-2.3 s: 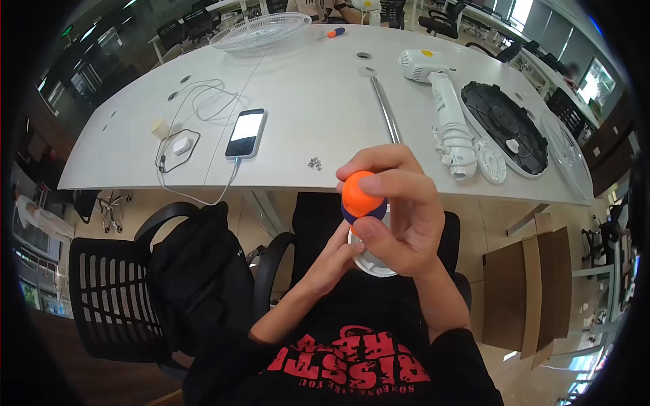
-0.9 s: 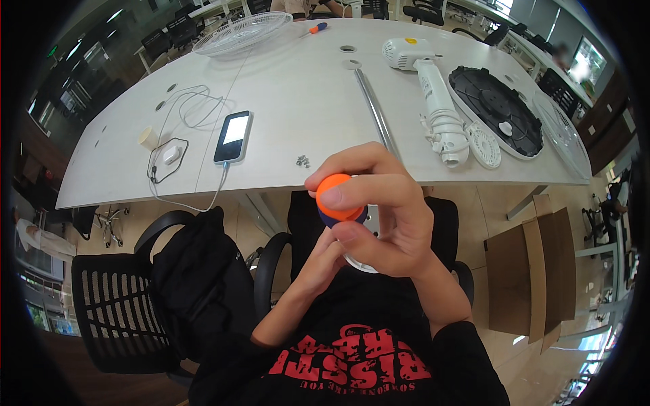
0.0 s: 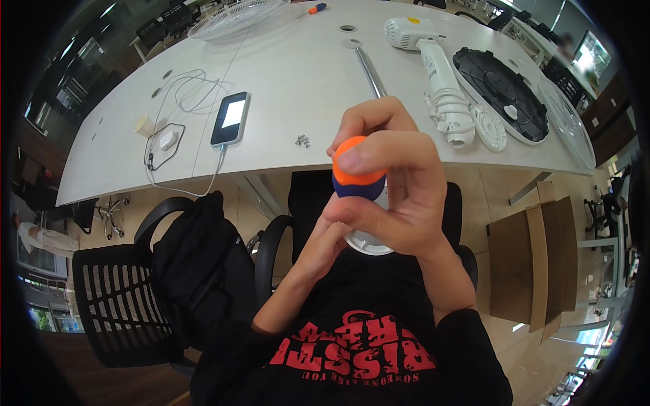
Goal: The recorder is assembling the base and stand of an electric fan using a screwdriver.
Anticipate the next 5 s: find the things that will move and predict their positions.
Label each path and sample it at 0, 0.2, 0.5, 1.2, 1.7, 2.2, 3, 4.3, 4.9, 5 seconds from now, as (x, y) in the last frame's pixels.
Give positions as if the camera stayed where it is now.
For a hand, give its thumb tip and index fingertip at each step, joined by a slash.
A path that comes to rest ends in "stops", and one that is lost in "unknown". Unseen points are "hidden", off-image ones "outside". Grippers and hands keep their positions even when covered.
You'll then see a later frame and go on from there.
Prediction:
orange and blue screwdriver: (359, 178) (357, 175) (345, 188) (340, 175) (351, 183) (334, 180) (338, 177) (351, 107) (349, 111) (347, 112)
small silver screw: hidden hidden hidden hidden (315, 233) (304, 220) (310, 222) hidden hidden hidden
left hand: (351, 217)/(357, 191) (357, 220)/(353, 181) (359, 224)/(354, 182) (360, 224)/(356, 180) (365, 229)/(361, 181) (360, 224)/(354, 174) (363, 225)/(359, 178) (353, 212)/(355, 180) stops
right hand: (319, 220)/(339, 160) (361, 209)/(346, 135) (349, 208)/(345, 155) (351, 214)/(347, 137) (342, 215)/(370, 139) (339, 214)/(355, 144) (341, 204)/(351, 137) (354, 103)/(377, 82) (350, 108)/(371, 88) (348, 108)/(369, 89)

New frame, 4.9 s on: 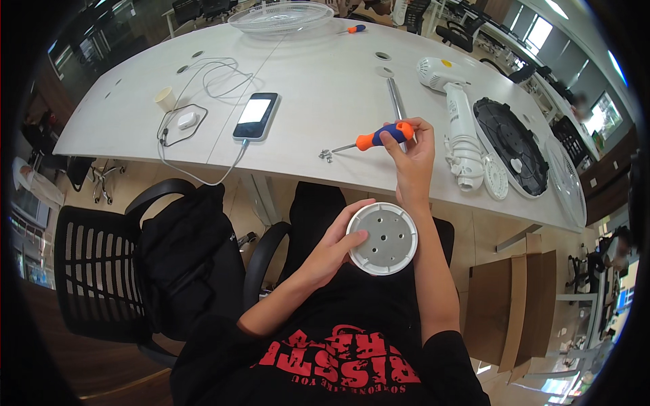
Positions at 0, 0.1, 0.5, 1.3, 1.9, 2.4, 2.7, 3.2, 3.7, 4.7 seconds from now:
orange and blue screwdriver: (380, 137) (378, 137) (386, 133) (437, 144) (468, 211) (470, 230) (468, 242) (455, 237) stops
round white fan stand piece with metal plate: (382, 239) (381, 239) (380, 236) (377, 234) (374, 230) (373, 245) (377, 251) (376, 247) stops
small silver screw: hidden hidden (336, 147) (375, 155) (385, 234) (384, 252) (379, 264) (377, 265) (379, 266) (384, 255)
small silver screw: hidden hidden hidden hidden (351, 227) (352, 235) (356, 241) (356, 237) stops
left hand: (367, 233)/(371, 204) (366, 233)/(370, 203) (366, 231)/(368, 201) (361, 225)/(364, 197) (367, 240)/(362, 193) (367, 259)/(366, 204) (375, 270)/(375, 212) (375, 267)/(375, 209) stops
right hand: (382, 134)/(404, 120) (380, 134)/(402, 120) (389, 132)/(411, 119) (448, 141)/(472, 126) (499, 219)/(517, 166) (513, 265)/(525, 184) (512, 286)/(528, 196) (496, 273)/(514, 185) (488, 237)/(504, 172) (488, 243)/(506, 176)

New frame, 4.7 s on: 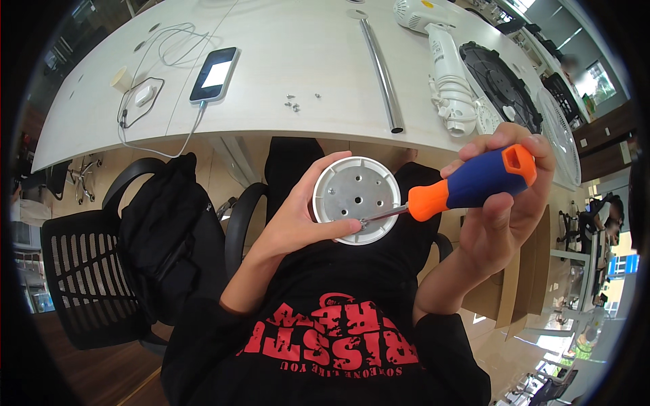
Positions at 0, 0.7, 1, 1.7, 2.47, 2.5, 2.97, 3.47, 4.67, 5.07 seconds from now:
orange and blue screwdriver: (459, 189) (452, 198) (424, 202) (394, 222) (346, 263) (346, 261) (368, 238) (375, 226) (361, 260) (399, 234)
round white fan stand piece with metal plate: (356, 200) (357, 199) (357, 198) (357, 203) (338, 206) (339, 205) (338, 201) (347, 201) (337, 202) (336, 199)
small silver screw: (330, 190) (331, 189) (332, 188) (335, 195) (312, 202) (313, 201) (313, 197) (323, 195) (311, 199) (310, 197)
left hand: (359, 228)/(350, 157) (360, 227)/(349, 154) (360, 225)/(349, 155) (360, 232)/(355, 165) (344, 231)/(322, 159) (344, 231)/(322, 158) (344, 228)/(327, 161) (351, 226)/(338, 160) (343, 229)/(323, 160) (342, 225)/(324, 156)
right hand: (504, 207)/(518, 119) (459, 238)/(517, 112) (424, 278)/(498, 139) (390, 269)/(401, 225) (326, 302)/(356, 259) (328, 304)/(357, 260) (336, 284)/(377, 242) (349, 253)/(376, 219) (365, 268)/(379, 253) (386, 279)/(392, 232)

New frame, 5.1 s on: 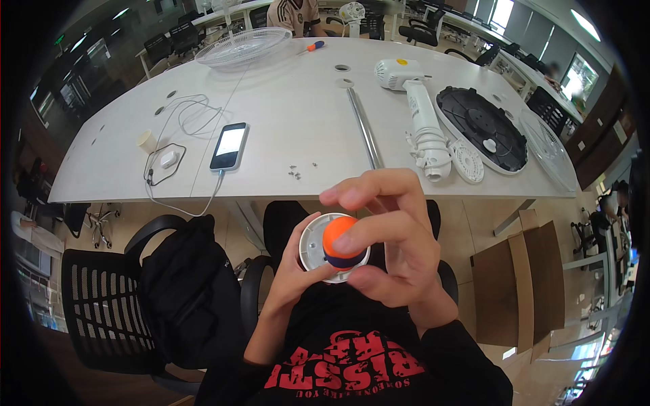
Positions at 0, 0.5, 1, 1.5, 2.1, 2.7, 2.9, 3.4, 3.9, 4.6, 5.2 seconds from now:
orange and blue screwdriver: (343, 246) (350, 258) (342, 268) (344, 276) (344, 280) (334, 282) (332, 280) (322, 281) (331, 284) (326, 288) (346, 287)
round white fan stand piece with metal plate: (333, 248) (342, 252) (341, 254) (336, 254) (333, 256) (335, 256) (335, 256) (334, 256) (337, 257) (338, 257) (343, 256)
left hand: (338, 267)/(322, 215) (350, 273)/(333, 219) (346, 274)/(330, 220) (337, 269)/(316, 217) (330, 262)/(318, 221) (332, 264)/(320, 223) (333, 266)/(321, 223) (333, 265)/(321, 224) (335, 266)/(319, 223) (335, 267)/(321, 223) (344, 273)/(329, 224)
right hand: (341, 275)/(337, 244) (353, 292)/(359, 244) (323, 295)/(340, 268) (325, 306)/(355, 269) (361, 321)/(361, 288) (335, 321)/(341, 287) (371, 323)/(359, 276) (346, 318)/(335, 280) (338, 301)/(335, 280) (333, 302)/(338, 282) (349, 308)/(375, 268)

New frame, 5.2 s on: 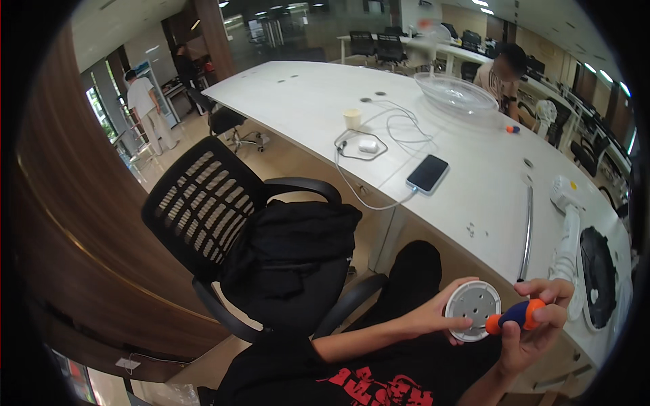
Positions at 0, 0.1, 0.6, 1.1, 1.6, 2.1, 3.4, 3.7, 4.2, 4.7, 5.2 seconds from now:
orange and blue screwdriver: (511, 318) (510, 314) (511, 313) (514, 313) (513, 316) (509, 315) (507, 309) (508, 310) (534, 308) (511, 288) (509, 288)
left hand: (471, 322)/(476, 281) (469, 323)/(474, 280) (463, 328)/(471, 277) (462, 330)/(473, 278) (462, 329)/(472, 278) (463, 329)/(471, 277) (466, 325)/(474, 288) (465, 324)/(474, 286) (460, 297)/(471, 287) (460, 289)/(474, 286) (461, 285)/(474, 283)
right hand: (504, 333)/(533, 313) (505, 331)/(532, 304) (492, 322)/(520, 309) (492, 327)/(519, 313) (491, 331)/(522, 316) (494, 330)/(520, 313) (483, 333)/(513, 284) (473, 338)/(514, 290) (513, 350)/(569, 286) (493, 311)/(537, 269) (484, 306)/(530, 269)

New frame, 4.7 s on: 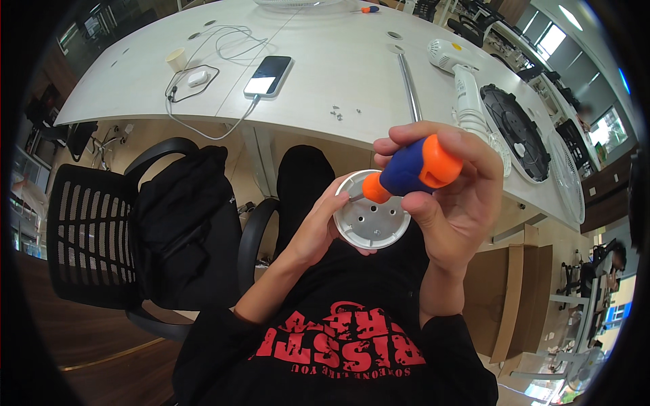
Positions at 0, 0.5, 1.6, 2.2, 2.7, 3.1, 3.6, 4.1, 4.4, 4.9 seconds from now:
orange and blue screwdriver: (404, 171) (401, 171) (368, 148) (447, 116) (366, 93) (374, 94) (456, 125) (464, 147) stops
round white fan stand piece with metal plate: (372, 209) (372, 209) (371, 208) (373, 204) (369, 204) (369, 204) (364, 196) stops
small silver screw: (376, 232) (375, 231) (372, 228) (376, 226) (373, 226) (372, 225) (373, 215) stops
small silver screw: hidden hidden hidden hidden hidden (333, 102) (366, 143) (380, 172) stops
small silver screw: (349, 199) (352, 199) (351, 197) (348, 195) (347, 194) (347, 194) (341, 192) stops
left hand: (346, 186)/(367, 175) (344, 181)/(366, 171) (344, 185)/(365, 177) (344, 185)/(366, 176) (367, 207)/(365, 176) (363, 206)/(364, 177) (363, 209)/(354, 169) stops
right hand: (391, 211)/(441, 130) (373, 207)/(426, 132) (359, 178)/(367, 102) (450, 131)/(493, 55) (365, 100)/(381, 79) (370, 100)/(387, 81) (470, 131)/(505, 94) (479, 153)/(509, 108) unknown

